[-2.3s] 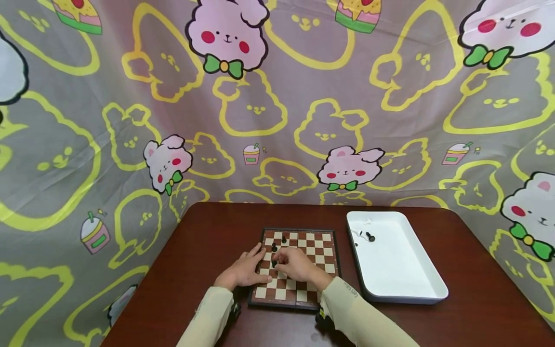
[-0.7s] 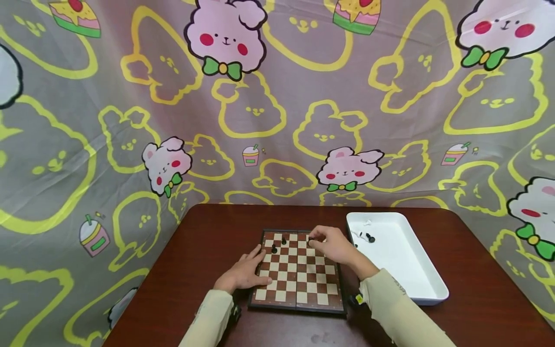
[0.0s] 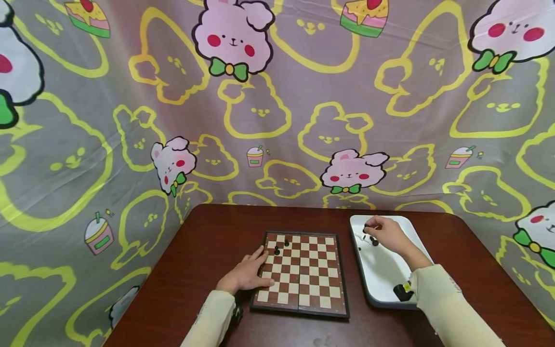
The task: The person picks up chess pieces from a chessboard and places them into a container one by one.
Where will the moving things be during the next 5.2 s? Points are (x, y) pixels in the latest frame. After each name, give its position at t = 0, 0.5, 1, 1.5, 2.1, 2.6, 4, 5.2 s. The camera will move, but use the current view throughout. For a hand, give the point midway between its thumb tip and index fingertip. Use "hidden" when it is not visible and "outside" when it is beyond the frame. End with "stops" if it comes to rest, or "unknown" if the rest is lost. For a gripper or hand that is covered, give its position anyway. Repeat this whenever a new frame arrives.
black chess piece: (367, 227) (377, 235) (368, 247) stops
black chess piece: (277, 251) (277, 251) (277, 251) (277, 251) (277, 251) (277, 251) (278, 247) (333, 223)
right hand: (365, 229) (377, 235) (381, 237) (365, 232) (319, 241) (287, 248) (275, 251) (332, 225)

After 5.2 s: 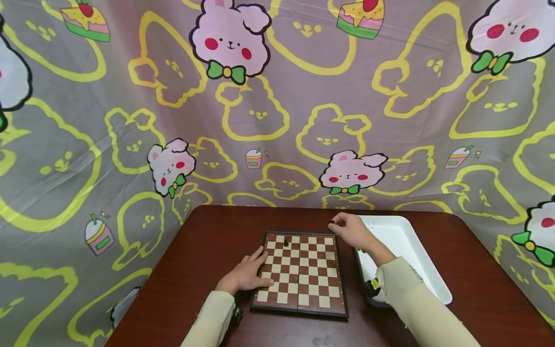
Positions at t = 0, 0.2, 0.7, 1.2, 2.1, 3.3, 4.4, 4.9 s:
black chess piece: (331, 224) (345, 221) (371, 223) (383, 229) (378, 239) stops
right hand: (330, 226) (345, 223) (370, 224) (383, 233) (369, 230) (304, 245) (288, 243) (284, 243)

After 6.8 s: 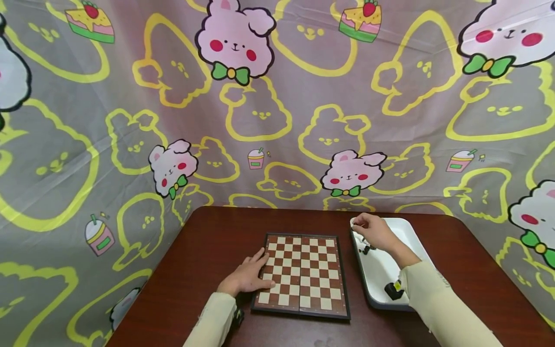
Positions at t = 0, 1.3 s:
right hand: (353, 226) (393, 239)

